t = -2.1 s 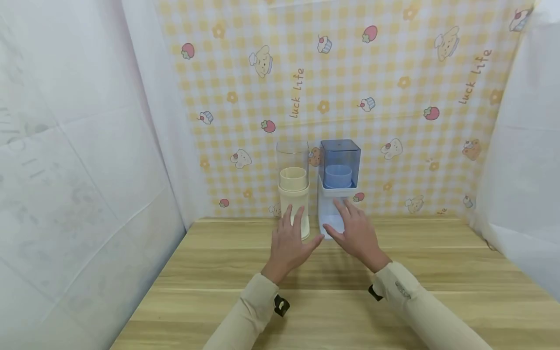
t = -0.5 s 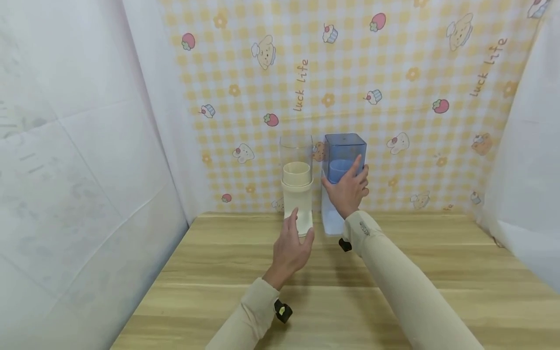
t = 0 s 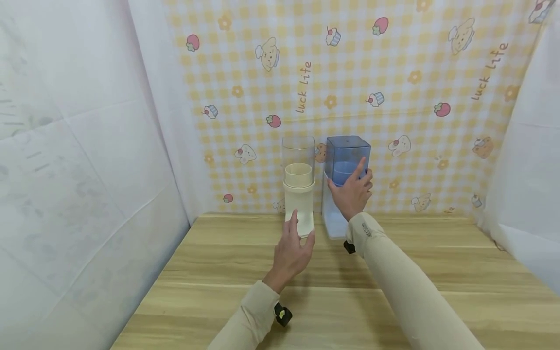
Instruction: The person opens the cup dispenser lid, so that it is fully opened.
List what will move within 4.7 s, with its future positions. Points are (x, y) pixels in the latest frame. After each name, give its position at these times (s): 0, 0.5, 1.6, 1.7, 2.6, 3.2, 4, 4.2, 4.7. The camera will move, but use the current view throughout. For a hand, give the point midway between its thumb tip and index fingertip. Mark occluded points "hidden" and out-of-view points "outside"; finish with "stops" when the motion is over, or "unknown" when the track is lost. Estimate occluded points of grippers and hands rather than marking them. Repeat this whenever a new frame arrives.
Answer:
translucent blue square dispenser lid: (348, 160) (348, 163) (349, 174) (350, 175) (352, 188) (351, 199) (355, 217) stops
pale blue cup dispenser base: (337, 204) (338, 207) (341, 219) (341, 221) (342, 237) (345, 251) (348, 271) stops
left hand: (302, 221) (301, 221) (306, 229) (307, 230) (303, 230) (306, 234) (319, 243) (322, 245) (326, 245)
right hand: (344, 168) (346, 171) (353, 186) (354, 188) (364, 203) (370, 215) (376, 232) stops

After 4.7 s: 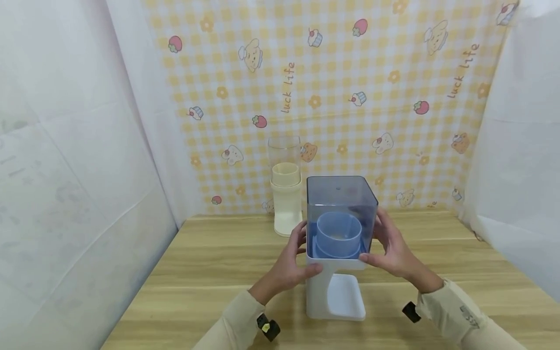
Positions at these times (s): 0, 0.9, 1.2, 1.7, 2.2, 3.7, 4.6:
right hand: (359, 229) (356, 209) (356, 209) (356, 209) (356, 211) (355, 206) (358, 205)

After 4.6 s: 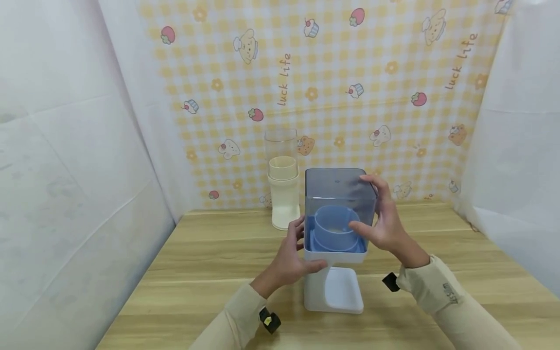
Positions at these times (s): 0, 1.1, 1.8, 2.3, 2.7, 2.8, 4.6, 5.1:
translucent blue square dispenser lid: (339, 208) (339, 208) (341, 204) (357, 194) (379, 197) (386, 202) (409, 255) (405, 269)
pale blue cup dispenser base: (334, 262) (334, 263) (334, 262) (334, 262) (333, 262) (333, 262) (328, 251) (326, 248)
left hand: (315, 237) (315, 238) (314, 238) (315, 240) (314, 242) (314, 241) (309, 227) (308, 224)
right hand: (354, 197) (356, 189) (359, 187) (381, 182) (405, 186) (413, 192) (444, 247) (439, 262)

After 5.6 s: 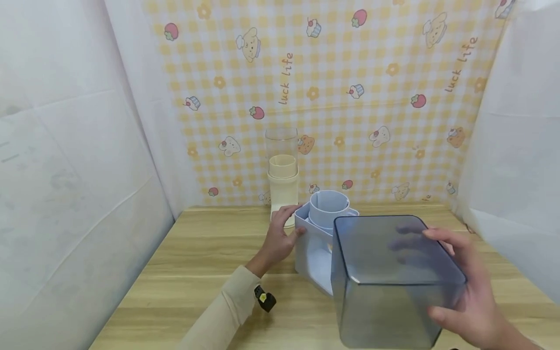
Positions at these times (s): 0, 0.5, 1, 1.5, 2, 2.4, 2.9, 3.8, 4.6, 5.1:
translucent blue square dispenser lid: (394, 279) (378, 281) (372, 282) (369, 284) (367, 283) (368, 284) (364, 283) (361, 281) (356, 275) (356, 271)
pale blue cup dispenser base: (323, 240) (319, 233) (318, 231) (319, 228) (322, 226) (322, 225) (323, 224) (326, 219) (327, 213) (327, 209)
left hand: (303, 217) (297, 213) (297, 214) (298, 211) (310, 215) (313, 217) (312, 216) (316, 210) (316, 204) (316, 200)
right hand: (426, 268) (403, 277) (395, 277) (393, 278) (389, 278) (390, 277) (384, 276) (375, 271) (370, 261) (367, 257)

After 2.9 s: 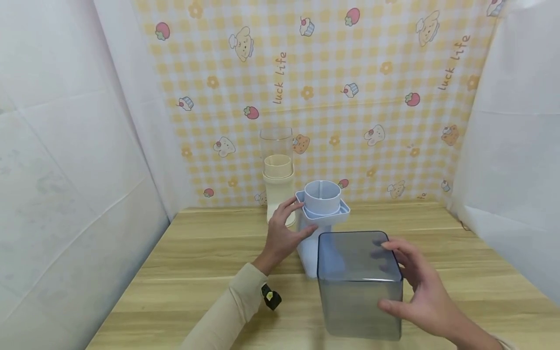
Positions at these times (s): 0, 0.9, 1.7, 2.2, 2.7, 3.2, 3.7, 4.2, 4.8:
translucent blue square dispenser lid: (360, 283) (356, 281) (352, 274) (352, 270) (352, 267) (350, 262) (347, 257) (345, 254) (343, 251)
pale blue cup dispenser base: (318, 224) (322, 219) (322, 213) (322, 209) (323, 204) (324, 202) (324, 200) stops
left hand: (308, 216) (311, 210) (311, 204) (311, 199) (311, 196) (311, 193) (311, 190) stops
right hand: (379, 275) (370, 270) (365, 260) (362, 257) (363, 255) (362, 252) (360, 247) stops

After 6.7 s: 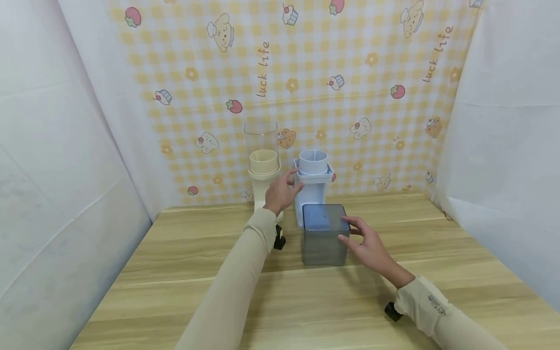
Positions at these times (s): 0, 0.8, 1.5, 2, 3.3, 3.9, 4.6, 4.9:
translucent blue square dispenser lid: (325, 233) (323, 228) (322, 225) (323, 222) (310, 231) stops
left hand: (299, 176) (298, 174) (292, 177) (289, 199) (267, 228) (263, 228) (259, 223) (259, 224)
right hand: (338, 228) (336, 223) (334, 220) (335, 217) (335, 216) (324, 199) (286, 176) (277, 164)

